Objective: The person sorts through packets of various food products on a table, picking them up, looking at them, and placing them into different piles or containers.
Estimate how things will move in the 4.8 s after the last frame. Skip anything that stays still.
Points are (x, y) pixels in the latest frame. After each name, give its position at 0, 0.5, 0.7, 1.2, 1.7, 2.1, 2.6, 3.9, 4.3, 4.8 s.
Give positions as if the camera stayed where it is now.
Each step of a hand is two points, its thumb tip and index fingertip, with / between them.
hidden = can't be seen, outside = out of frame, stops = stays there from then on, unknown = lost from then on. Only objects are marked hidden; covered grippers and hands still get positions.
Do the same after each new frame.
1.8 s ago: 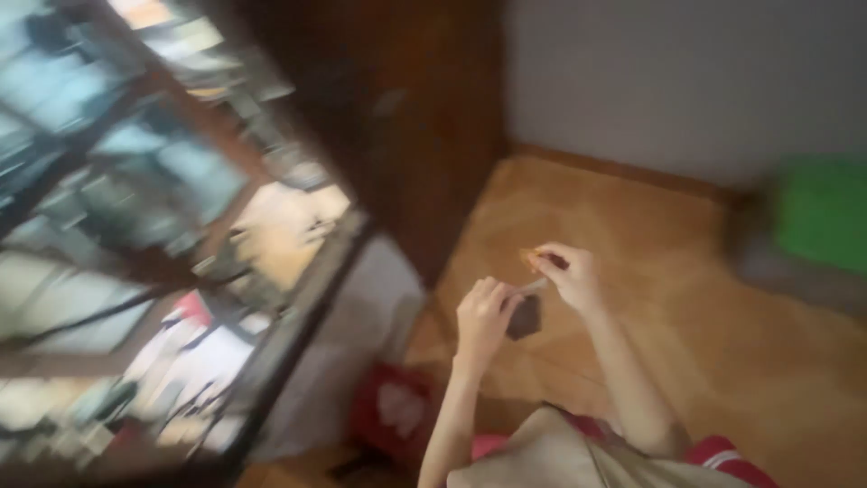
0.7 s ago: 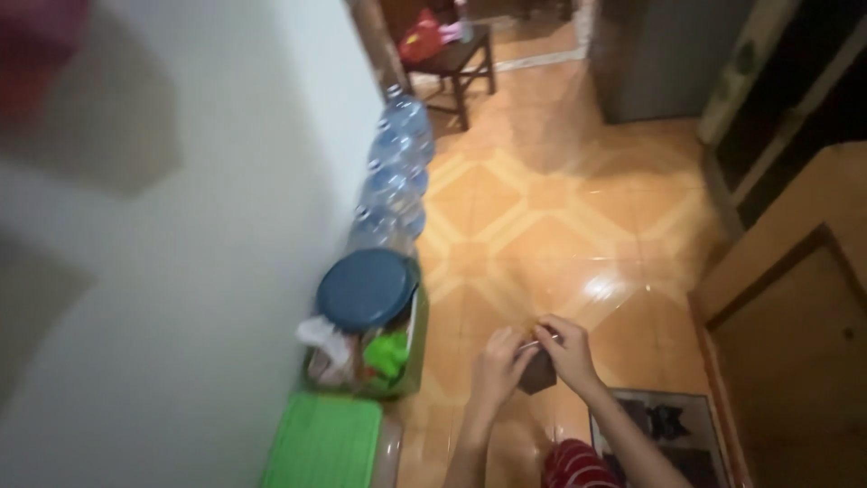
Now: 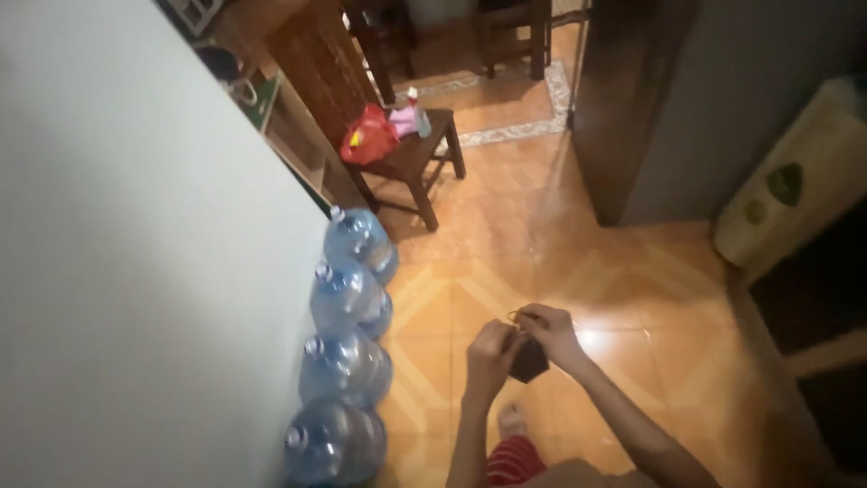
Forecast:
clear plastic bag of brown powder: (528, 357) (512, 111) (496, 58) outside outside outside outside outside outside outside
yellow rubber bands: (516, 317) (510, 107) (494, 53) outside outside outside outside hidden hidden hidden
left hand: (522, 337)/(512, 335) (510, 102)/(506, 101) (491, 50)/(486, 51) outside outside outside outside outside outside outside
right hand: (521, 320)/(518, 317) (515, 105)/(515, 105) (494, 50)/(493, 54) outside outside outside outside outside outside outside

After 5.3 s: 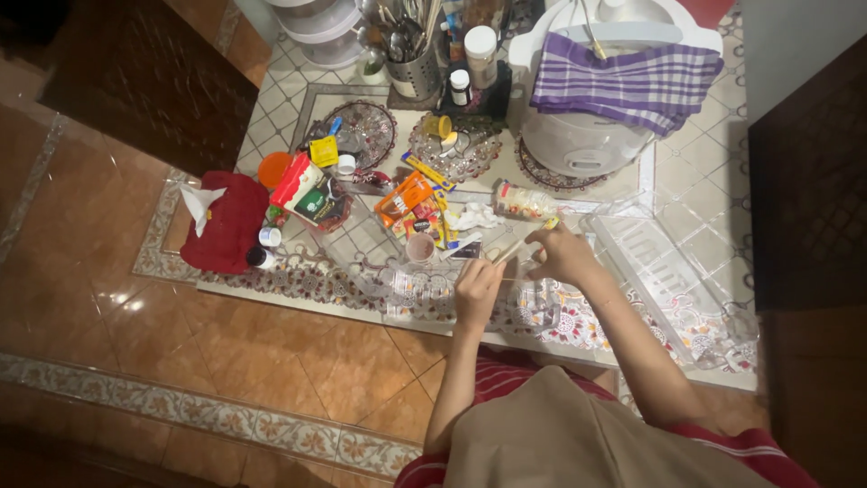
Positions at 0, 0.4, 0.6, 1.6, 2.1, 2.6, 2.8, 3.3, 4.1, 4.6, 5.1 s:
clear plastic bag of brown powder: (507, 266) (493, 262) (485, 261) (466, 266) (463, 255) (481, 257) (486, 258) (487, 252) (486, 244) (472, 248) (474, 228)
left hand: (503, 265)/(495, 271) (482, 259)/(468, 276) (472, 260)/(460, 277) (444, 251)/(437, 274) (427, 243)/(427, 264) (458, 253)/(458, 263) (467, 254)/(461, 263) (467, 244)/(460, 253) (490, 259)/(464, 237) (489, 262)/(465, 251) (469, 260)/(461, 239)
right hand: (530, 277)/(529, 240) (503, 283)/(494, 264) (493, 280)/(486, 265) (493, 252)/(465, 250) (485, 279)/(495, 280) (496, 265)/(511, 258) (502, 266)/(515, 258) (499, 265)/(518, 259) (499, 257)/(505, 238) (489, 261)/(491, 249) (474, 251)/(479, 226)

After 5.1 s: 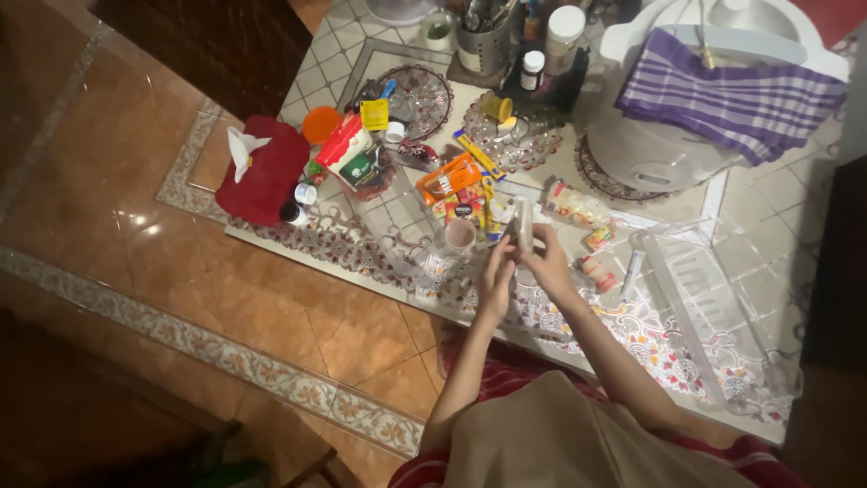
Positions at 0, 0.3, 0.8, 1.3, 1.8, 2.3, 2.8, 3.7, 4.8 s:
clear plastic bag of brown powder: (522, 228) (522, 186) (516, 179) stops
small translucent plastic cup: (459, 235) (461, 229) (448, 200) (437, 199) (430, 191) (412, 193) (403, 217) (459, 231) (458, 231)
small pinkish plastic cup: hidden hidden (459, 232) (467, 220) (432, 186) (413, 187) (402, 214) (459, 229) (458, 230)
left hand: (513, 261)/(507, 237) (472, 248)/(463, 207) (459, 218)/(446, 186) (447, 217)/(435, 183) (445, 213)/(421, 170) (421, 215)/(398, 179) (397, 217)/(400, 209) (435, 239)/(429, 226) (486, 312)/(483, 276)
right hand: (518, 252)/(527, 227) (524, 203)/(531, 185) (515, 201)/(523, 175) (463, 239)/(461, 219) (439, 213)/(435, 178) (413, 215)/(418, 183) (414, 210)/(420, 191) (466, 230)/(473, 216) (544, 295)/(548, 269)

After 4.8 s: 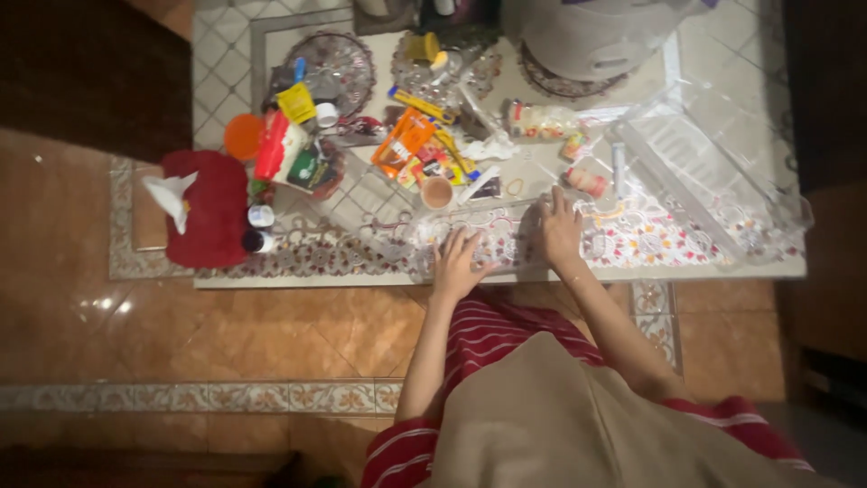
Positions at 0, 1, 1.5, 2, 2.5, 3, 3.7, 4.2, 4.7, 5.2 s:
small white jar with black lid: (257, 241) (257, 241) (256, 236) (220, 215) (268, 218) (341, 221) (441, 254) (436, 259) (442, 264) hidden
small white jar with black lid: (260, 217) (260, 217) (275, 205) (217, 184) (224, 190) (332, 192) (479, 239) (462, 240) (452, 235) (434, 256)
left hand: (496, 265)/(479, 231) (284, 260)/(246, 238) (273, 236)/(246, 223) (201, 217)/(224, 199) (252, 215)/(273, 206) (327, 209)/(353, 212) (444, 262)/(437, 231) (458, 259)/(439, 223) (446, 245)/(451, 227) (418, 262)/(416, 235)
right hand: (544, 225)/(539, 198) (288, 252)/(260, 229) (277, 220)/(280, 190) (222, 187)/(221, 168) (230, 207)/(232, 176) (331, 204)/(343, 179) (470, 251)/(480, 222) (458, 236)/(464, 232) (466, 217)/(464, 228) (445, 253)/(448, 240)

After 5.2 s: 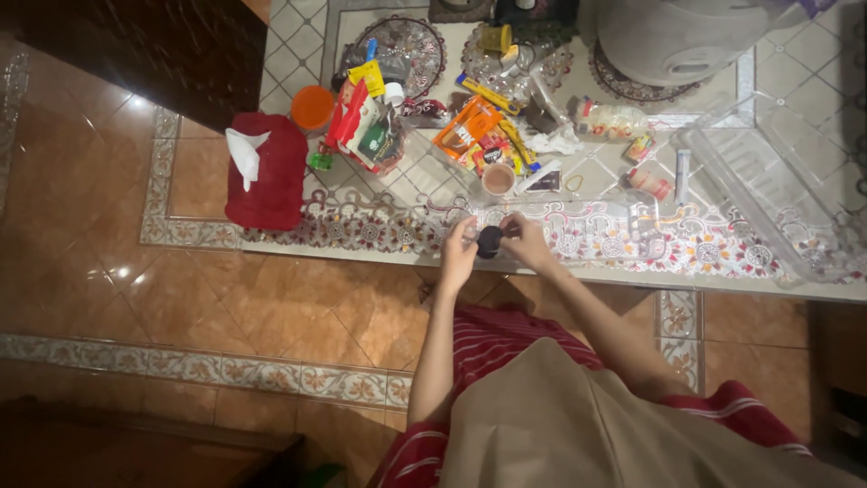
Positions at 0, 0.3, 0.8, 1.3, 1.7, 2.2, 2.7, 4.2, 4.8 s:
small white jar with black lid: (393, 94) (393, 94) (393, 94) (393, 94) (411, 87) (388, 85) (378, 102) (474, 213) (370, 205)
small white jar with black lid: hidden hidden hidden hidden (308, 47) (317, 47) (292, 33) (416, 216) (311, 196)
small white jar with black lid: hidden hidden hidden hidden hidden hidden hidden (436, 245) (355, 224)
yellow square sachet: (366, 79) (366, 79) (366, 79) (366, 79) (366, 79) (373, 74) (367, 61) (380, 51) (380, 51)
left hand: (474, 244)/(475, 216) (478, 245)/(477, 226) (458, 197)/(452, 178) (325, 92)/(319, 77) (367, 111)/(348, 72) (374, 120)/(364, 76) (355, 92)/(349, 68) (443, 216)/(429, 202) (366, 212)/(347, 192)
right hand: (499, 239)/(503, 227) (495, 248)/(494, 233) (469, 193)/(468, 179) (406, 85)/(405, 77) (408, 96)/(413, 74) (386, 100)/(389, 84) (383, 119)/(372, 87) (468, 231)/(478, 202) (387, 239)/(385, 192)

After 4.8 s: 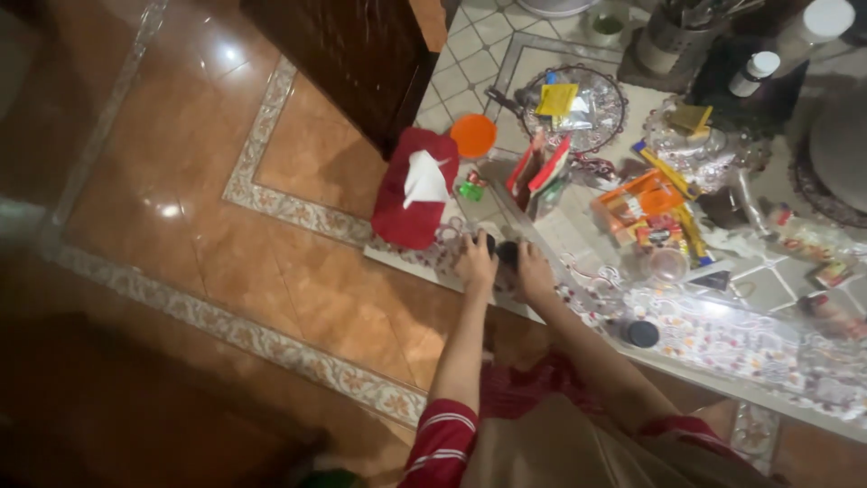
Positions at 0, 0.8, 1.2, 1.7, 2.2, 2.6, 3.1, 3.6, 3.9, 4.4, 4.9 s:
small white jar with black lid: (508, 253) (497, 239) (513, 262) (513, 262) (513, 262) (513, 262) (513, 262) (513, 262) (513, 262) (513, 262) hidden
small white jar with black lid: (485, 244) (445, 221) (445, 221) (445, 221) (445, 221) (445, 221) (445, 221) (445, 221) (445, 221) hidden hidden
small white jar with black lid: (485, 267) (462, 257) (462, 257) (467, 261) (465, 250) (470, 247) (475, 241) (464, 242) (447, 233) (467, 234) (468, 237)
white paper tissue: (424, 179) (427, 182) (464, 186) (489, 255) (470, 242) (478, 241) (484, 241) (486, 233) (455, 231) (472, 234) (511, 225)
left hand: (494, 255)/(482, 231) (432, 199)/(398, 175) (467, 226)/(463, 203) (480, 270)/(467, 246) (476, 259)/(450, 232) (474, 260)/(462, 225) (453, 231)/(475, 218) (451, 235)/(472, 222) (428, 220)/(454, 199) (471, 249)/(437, 204) (474, 248)/(479, 220)
right hand: (509, 289)/(521, 241) (508, 257)/(521, 240) (501, 204)/(499, 199) (489, 272)/(488, 253) (487, 234)/(478, 232) (494, 226)/(479, 228) (504, 233)/(492, 234) (480, 225)/(478, 224) (448, 236)/(454, 219) (502, 215)/(489, 216) (516, 212)/(508, 214)

